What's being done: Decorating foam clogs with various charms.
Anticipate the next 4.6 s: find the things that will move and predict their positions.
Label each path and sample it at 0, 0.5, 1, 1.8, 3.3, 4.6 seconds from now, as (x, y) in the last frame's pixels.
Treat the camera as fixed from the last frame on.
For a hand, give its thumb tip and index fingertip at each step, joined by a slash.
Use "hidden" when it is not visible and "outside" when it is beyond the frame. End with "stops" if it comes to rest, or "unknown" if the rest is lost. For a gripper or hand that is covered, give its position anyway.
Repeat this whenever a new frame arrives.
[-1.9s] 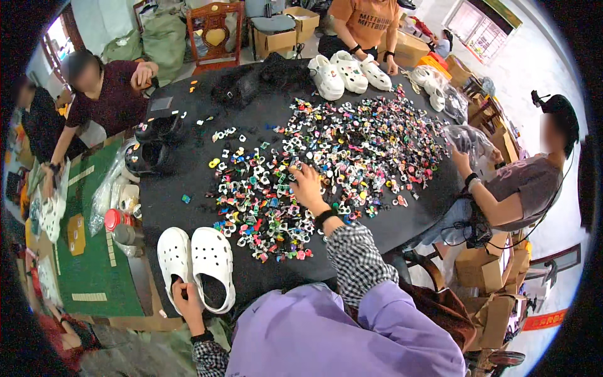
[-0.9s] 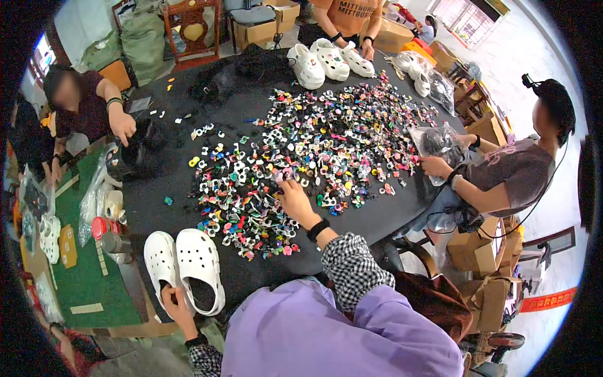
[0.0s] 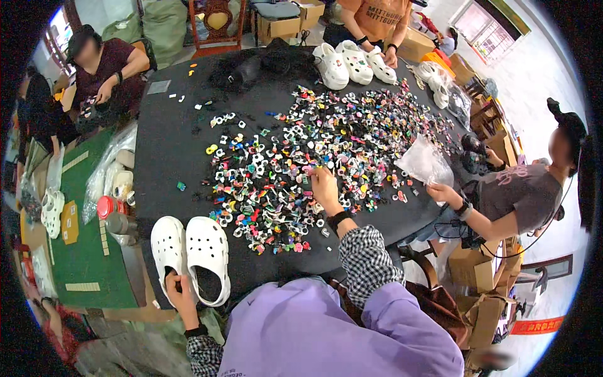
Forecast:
clear plastic bag: (426, 162) (426, 162) (426, 162) (186, 168) (58, 184) (58, 184)
left hand: (182, 275)/(182, 283) (183, 276)/(182, 283) (186, 277)/(184, 281) (191, 275)/(188, 278) (204, 280)/(188, 271) (203, 275)/(193, 270)
right hand: (314, 174)/(312, 174) (301, 175)/(306, 167) (317, 182)/(306, 179) (231, 165)/(215, 162) (296, 212)/(293, 196) (293, 193)/(290, 185)

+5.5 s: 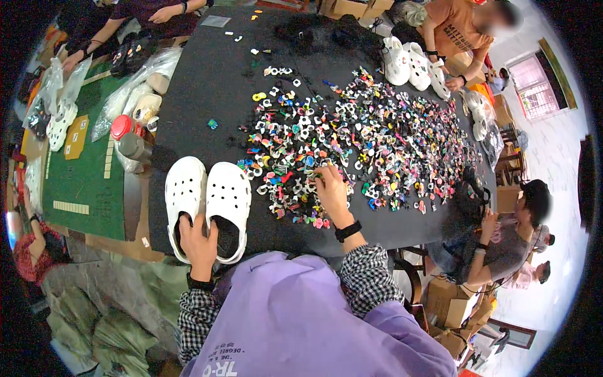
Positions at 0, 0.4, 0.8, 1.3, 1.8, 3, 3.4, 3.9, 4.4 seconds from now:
small pink charm: hidden hidden (282, 199) (304, 199) (320, 200) hidden hidden hidden hidden
right hand: (318, 180)/(317, 172) (282, 198)/(285, 186) (285, 198)/(284, 194) (309, 199)/(307, 194) (324, 206)/(322, 194) (314, 219)/(318, 215) (321, 213)/(327, 210) (318, 225)/(320, 218) (285, 215)/(279, 209)

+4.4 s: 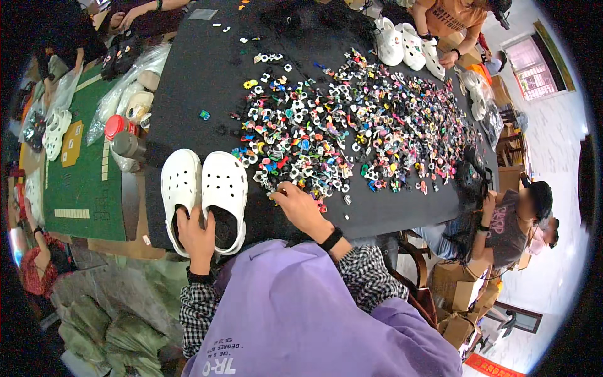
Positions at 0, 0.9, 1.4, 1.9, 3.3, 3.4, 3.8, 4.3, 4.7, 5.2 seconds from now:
pink and yellow charm: (274, 194) (285, 192) (284, 196) (283, 194) (234, 191) (235, 191) (231, 191) (224, 190) stops
left hand: (209, 214)/(197, 206) (196, 226)/(196, 216) (214, 214)/(218, 202) (214, 196)/(224, 186) (217, 200)/(222, 198) (218, 200)/(223, 199) (219, 200)/(225, 199) (218, 200)/(225, 200) (220, 201)/(225, 201) (223, 199)/(226, 199)
right hand: (283, 202)/(277, 196) (286, 195)/(291, 188) (285, 197)/(289, 191) (284, 198)/(282, 191) (239, 190)/(239, 183) (240, 189)/(238, 182) (237, 191)/(234, 183) (226, 187)/(227, 182) (222, 186)/(224, 180) (221, 190)/(224, 183)

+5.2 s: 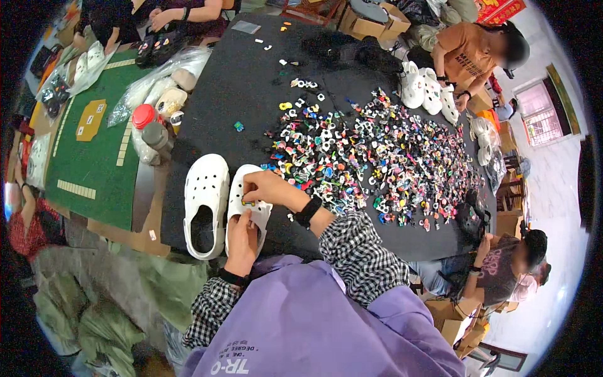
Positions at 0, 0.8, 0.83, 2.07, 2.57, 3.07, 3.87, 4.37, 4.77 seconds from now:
white foam clog: (249, 208) (249, 217) (249, 217) (240, 219) (243, 219) (244, 216) stops
pink and yellow charm: (247, 202) (248, 213) (248, 213) (237, 214) hidden hidden (237, 206) (235, 205) (232, 203)
left hand: (246, 209)/(248, 210) (244, 230)/(243, 223) (243, 227)/(243, 223) (238, 228)/(238, 230) (239, 214)/(244, 211) (241, 214)/(246, 210) (242, 213)/(241, 207) (238, 202)/(242, 201) (235, 201)/(239, 200)
right hand: (245, 200)/(249, 194) (248, 210)/(253, 205) (247, 211)/(252, 204) (244, 216)/(235, 184) (239, 211)/(232, 180) (241, 208)/(245, 178) (333, 233)/(337, 221) (335, 228)/(340, 217) (380, 220)/(391, 210)

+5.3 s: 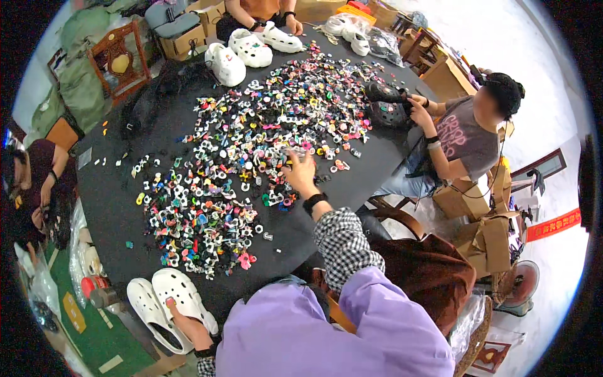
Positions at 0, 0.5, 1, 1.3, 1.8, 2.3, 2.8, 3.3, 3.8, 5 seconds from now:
right hand: (282, 169)/(289, 150) (258, 193)/(256, 169) (269, 215)/(263, 198) (276, 208)/(272, 193) (270, 171)/(269, 152) (262, 184)/(256, 169) (260, 187)/(257, 179) (283, 165)/(278, 162) (261, 162)/(260, 147) (275, 188)/(261, 183)

